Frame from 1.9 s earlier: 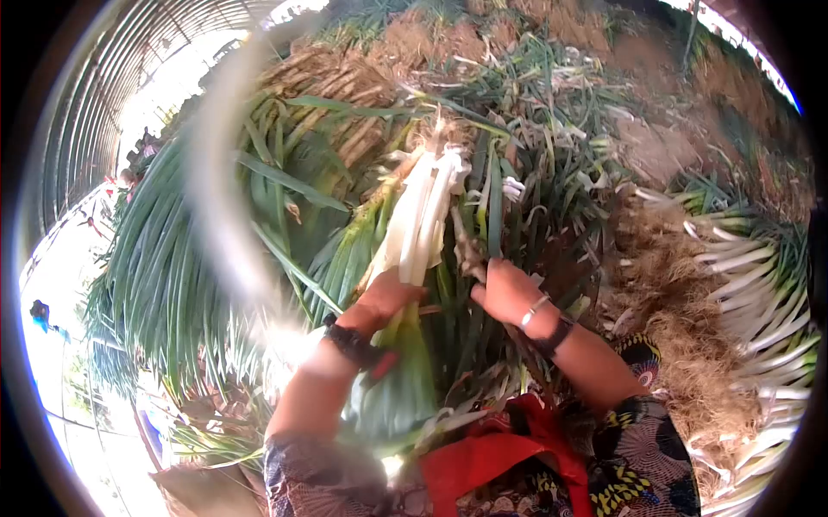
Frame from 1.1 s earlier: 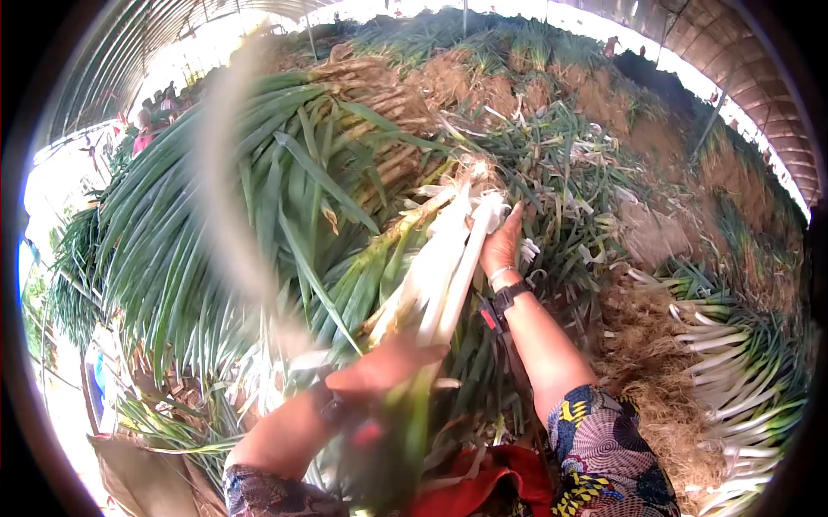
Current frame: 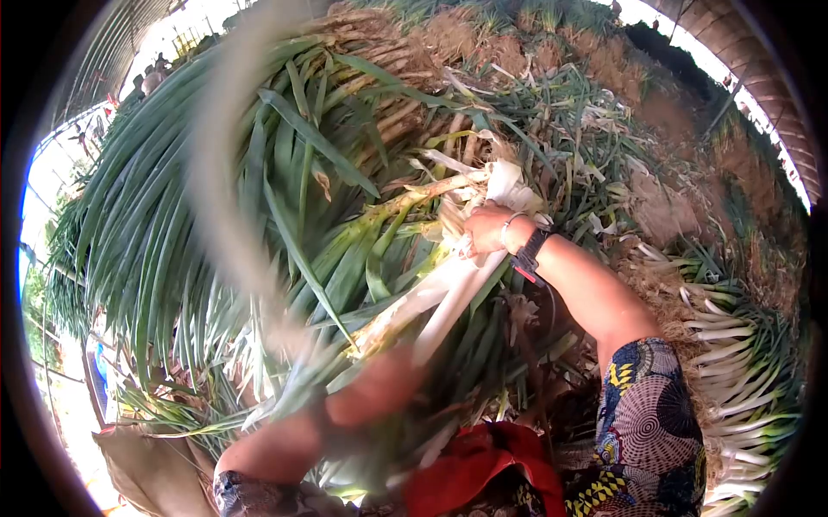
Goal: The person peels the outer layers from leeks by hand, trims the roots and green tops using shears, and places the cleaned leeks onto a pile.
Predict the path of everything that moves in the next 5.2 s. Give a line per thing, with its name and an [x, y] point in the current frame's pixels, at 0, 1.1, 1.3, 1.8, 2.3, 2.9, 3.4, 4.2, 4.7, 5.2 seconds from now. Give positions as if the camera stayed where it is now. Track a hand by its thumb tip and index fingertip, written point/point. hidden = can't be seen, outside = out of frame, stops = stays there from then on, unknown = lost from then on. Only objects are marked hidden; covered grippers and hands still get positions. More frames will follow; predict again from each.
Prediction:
bunch of white-stemmed leeks: [408, 330] [369, 326] [372, 344] [367, 402] [330, 394] [346, 411] [321, 416] [368, 426] hidden hidden
handful of peeled leek skins: [505, 191] [543, 272] [545, 106] hidden hidden hidden hidden hidden hidden hidden
left hand: [428, 372]/[412, 360] [366, 377]/[365, 361] [365, 394]/[365, 374] [367, 448]/[365, 426] [330, 440]/[319, 423] [337, 455]/[325, 439] [295, 442]/[288, 420] [334, 450]/[329, 427] unknown
right hand: [469, 253]/[474, 237] [554, 227]/[549, 221] [604, 90]/[618, 85] [508, 173]/[505, 171] [449, 214]/[450, 205] [466, 244]/[461, 241] [576, 186]/[571, 184] [460, 425]/[450, 383] unknown

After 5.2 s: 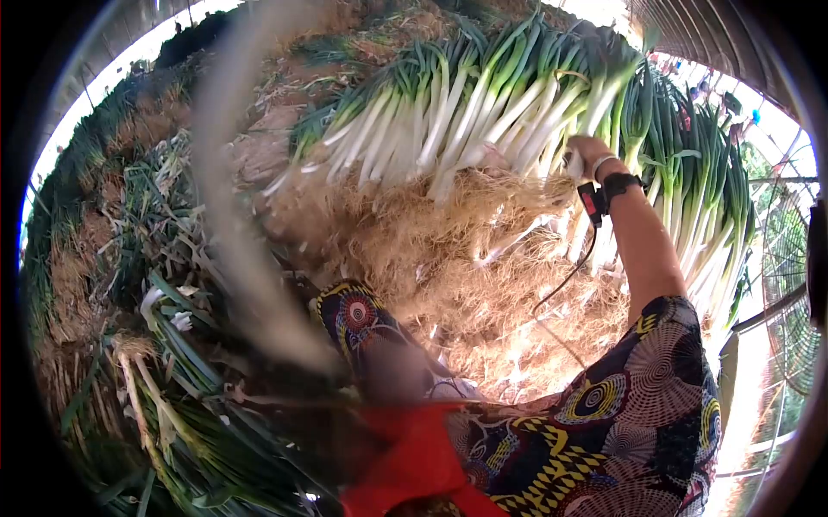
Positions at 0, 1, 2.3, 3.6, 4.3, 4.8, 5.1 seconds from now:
metal trimming shears: [246, 396] [244, 395] [264, 446] [201, 396] [222, 419] [223, 402] [225, 410]
leek with pale green stem: [188, 437] [188, 437] [213, 444] [197, 445] [234, 473] [240, 480] [240, 480]
leek with yellowed outer skin: [155, 455] [155, 455] [155, 455] [155, 455] [155, 455] [155, 455] [169, 479]

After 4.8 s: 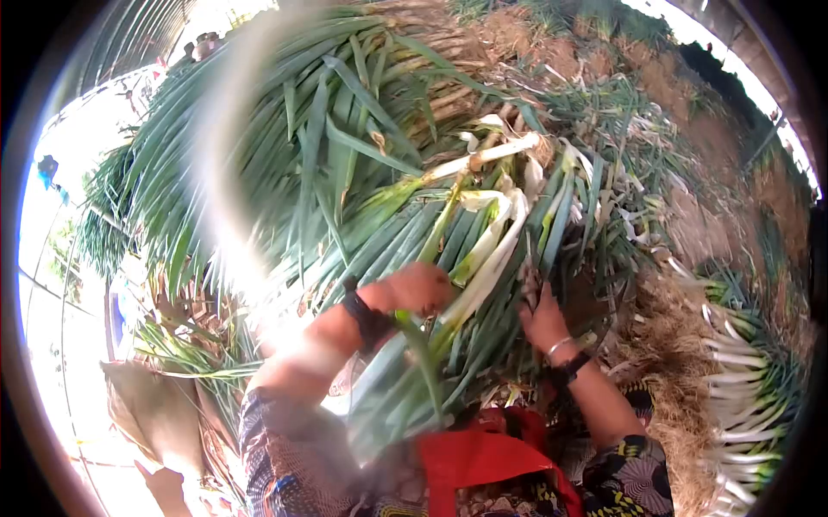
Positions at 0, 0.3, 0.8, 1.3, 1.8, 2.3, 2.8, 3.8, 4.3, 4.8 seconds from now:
metal trimming shears: [530, 282] [524, 279] [528, 297] [480, 356] [446, 319] [456, 330] [495, 286] [503, 299] [514, 369] [531, 331]
leek with pale green stem: [463, 308] [463, 308] [463, 308] [463, 308] [463, 308] [463, 308] [463, 308] [463, 308] [466, 310] [454, 325]
leek with yellowed outer skin: [408, 185] [405, 189] [409, 214] [424, 252] [425, 267] [419, 274] [419, 285] [395, 309] stops
left hand: [437, 277]/[433, 275] [389, 191]/[390, 189] [406, 226]/[396, 212] [428, 272]/[408, 257] [426, 293]/[407, 275] [408, 301]/[400, 285] [409, 317]/[406, 303] [403, 343]/[387, 317] [469, 314]/[455, 296] [455, 332]/[444, 320]
right hand: [521, 311]/[545, 280] [510, 315]/[541, 280] [508, 318]/[535, 297] [489, 374]/[497, 342] [462, 342]/[473, 315] [470, 337]/[481, 315] [487, 292]/[504, 283] [479, 306]/[510, 272] [502, 391]/[514, 359] [521, 346]/[535, 325]

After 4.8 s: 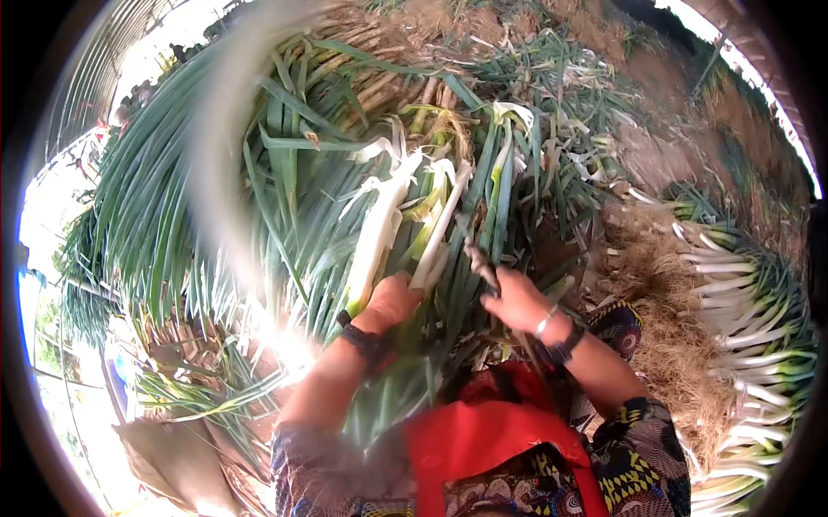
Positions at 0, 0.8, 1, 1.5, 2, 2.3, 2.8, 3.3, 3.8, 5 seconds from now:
metal trimming shears: [479, 262] [411, 245] [409, 281] [426, 275] [475, 258] [480, 234] [401, 355] stops
leek with pale green stem: [417, 284] [409, 286] [409, 286] [409, 286] [423, 278] [431, 261] [332, 296] [322, 359] [306, 355] [306, 375]
leek with yellowed outer skin: [360, 282] [361, 249] [362, 249] [373, 237] [389, 244] [393, 248] [329, 277] [334, 342] [320, 333] [322, 361]
handful of peeled leek skins: hidden hidden hidden hidden hidden hidden hidden hidden [370, 282] [448, 327]
left hand: [423, 294]/[410, 287] [367, 263]/[353, 252] [363, 264]/[354, 257] [378, 253]/[365, 242] [424, 257]/[410, 249] [433, 259]/[413, 247] [352, 311]/[335, 288] [347, 380]/[336, 356] [322, 370]/[323, 352] [329, 383]/[325, 356]
right hand: [488, 290]/[497, 268] [439, 271]/[435, 244] [447, 310]/[444, 276] [452, 302]/[456, 272] [484, 291]/[495, 262] [481, 268]/[497, 241] [479, 244]/[491, 233] [389, 269]/[405, 237] [355, 284]/[373, 277] [486, 326]/[494, 318]

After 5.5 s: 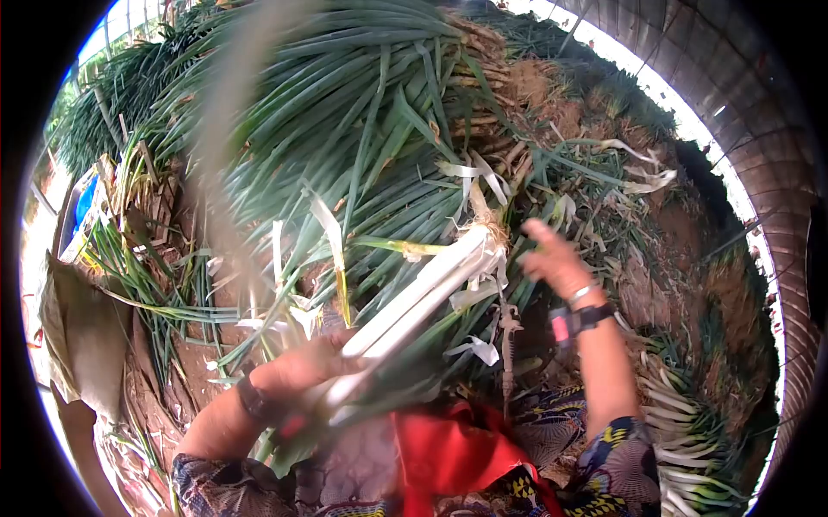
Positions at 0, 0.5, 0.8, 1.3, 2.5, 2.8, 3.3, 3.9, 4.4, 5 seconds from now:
leek with pale green stem: [373, 357] [382, 375] [340, 362] [350, 367] [377, 337] [378, 338] [347, 341] [531, 365] hidden hidden
leek with yellowed outer skin: [357, 344] [368, 362] [327, 351] [337, 355] [368, 332] [370, 332] [341, 337] [491, 338] hidden hidden
left hand: [366, 365]/[374, 353] [379, 381]/[386, 373] [338, 378]/[349, 360] [350, 368]/[359, 369] [353, 354]/[357, 328] [343, 353]/[352, 333] [336, 360]/[331, 341] [412, 368]/[426, 356] [477, 370]/[483, 365] [446, 328]/[453, 305]
right hand: [535, 250]/[537, 220] [529, 256]/[532, 233] [580, 250]/[577, 251] [482, 276]/[466, 251] [488, 292]/[492, 289] [544, 249]/[547, 254] [563, 255]/[570, 254] [561, 295]/[572, 298] unknown

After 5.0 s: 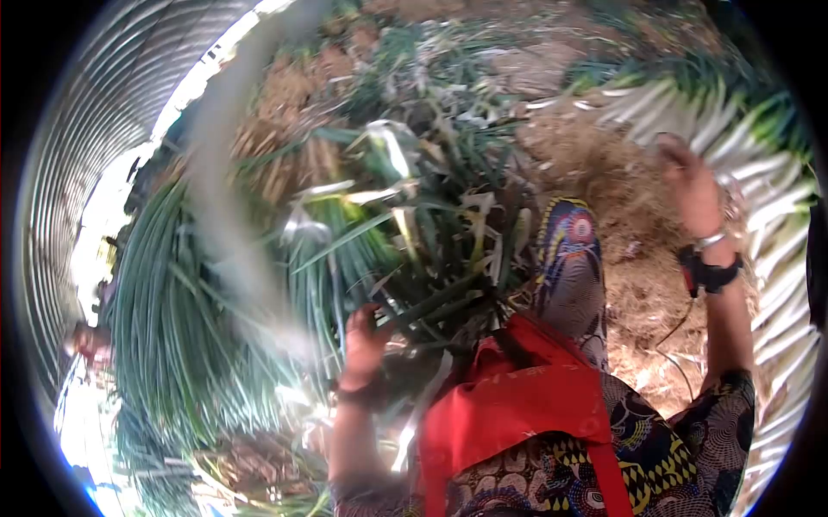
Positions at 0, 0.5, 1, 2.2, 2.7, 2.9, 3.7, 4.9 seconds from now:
bunch of loose leek leaf scraps: [459, 291] [447, 304] [464, 317] [470, 271] [472, 209] [416, 124] hidden hidden
left hand: [392, 326]/[377, 308] [393, 333]/[388, 322] [444, 347]/[438, 334] [332, 225]/[333, 230] [329, 228]/[329, 228] [323, 230]/[325, 229] [316, 233]/[318, 230] [266, 256]/[264, 253]
right hand: [666, 163]/[664, 145] [471, 283]/[475, 271] [460, 339]/[451, 330] [456, 246]/[470, 232] [469, 188]/[480, 184] [421, 107]/[423, 96] [438, 326]/[424, 316] [422, 236]/[423, 237]

